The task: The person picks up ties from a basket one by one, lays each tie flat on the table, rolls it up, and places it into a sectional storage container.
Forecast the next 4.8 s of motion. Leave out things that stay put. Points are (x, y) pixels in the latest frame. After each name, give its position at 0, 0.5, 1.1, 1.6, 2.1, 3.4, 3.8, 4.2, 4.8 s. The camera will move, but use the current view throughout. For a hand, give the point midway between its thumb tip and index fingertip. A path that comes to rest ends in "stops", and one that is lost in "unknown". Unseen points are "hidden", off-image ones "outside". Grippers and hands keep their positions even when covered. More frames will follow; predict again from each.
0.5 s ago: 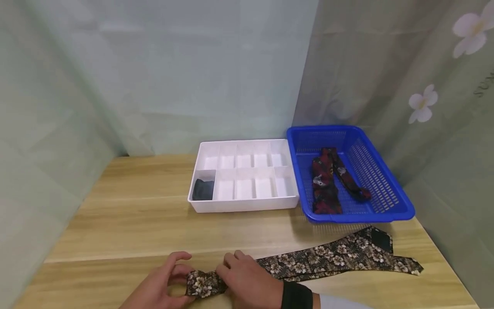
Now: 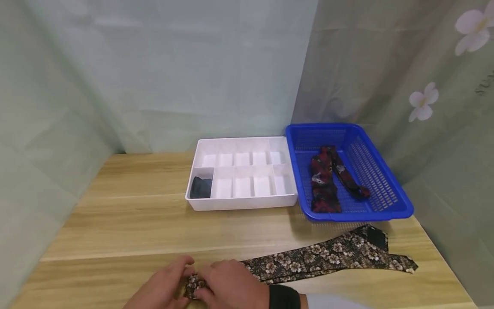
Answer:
left hand: (186, 282) (189, 279) (191, 279) (192, 282) (194, 284) (198, 280) (201, 276) (202, 271) (204, 271)
right hand: (192, 288) (186, 283) (184, 288) (188, 287) (189, 286) (203, 283) (200, 277) (209, 273) (212, 273)

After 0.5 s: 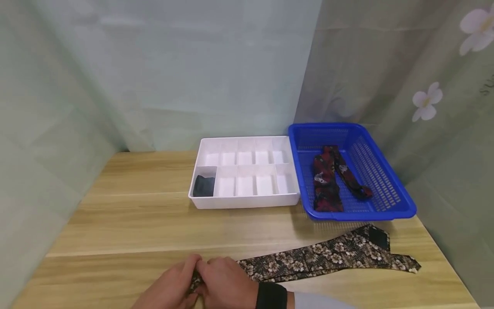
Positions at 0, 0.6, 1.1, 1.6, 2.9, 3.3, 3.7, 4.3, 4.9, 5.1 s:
left hand: (192, 278) (193, 278) (195, 280) (196, 282) (200, 278) (204, 274) (205, 269) (207, 269) (207, 266) (208, 264)
right hand: (189, 282) (187, 287) (190, 286) (192, 284) (206, 281) (203, 276) (212, 272) stops

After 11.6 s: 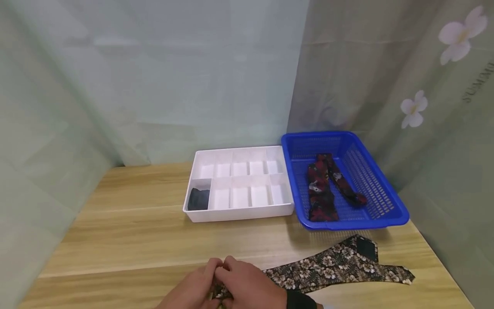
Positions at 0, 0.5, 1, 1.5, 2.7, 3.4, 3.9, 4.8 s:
dark floral necktie: (318, 270) (319, 271) (321, 270) (323, 269) (330, 267) (331, 267) stops
left hand: (216, 283) (217, 282) (222, 279) (226, 279) (237, 277) (239, 279) (243, 282) (248, 281)
right hand: (209, 290) (217, 284) (222, 286) (224, 283) (239, 285) (238, 284) (244, 285) (246, 284)

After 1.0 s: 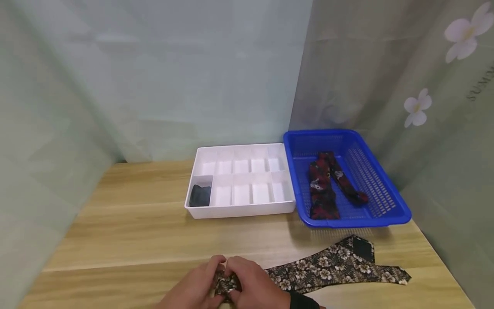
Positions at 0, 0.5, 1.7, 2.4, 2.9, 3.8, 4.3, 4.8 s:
dark floral necktie: (316, 271) (319, 270) (326, 268) (327, 268) (331, 267) stops
left hand: (218, 280) (221, 280) (232, 278) (234, 281) (238, 284) (243, 282) (246, 278) (247, 274)
right hand: (216, 287) (219, 284) (234, 286) (233, 286) (239, 286) (241, 285) (247, 280) (257, 276)

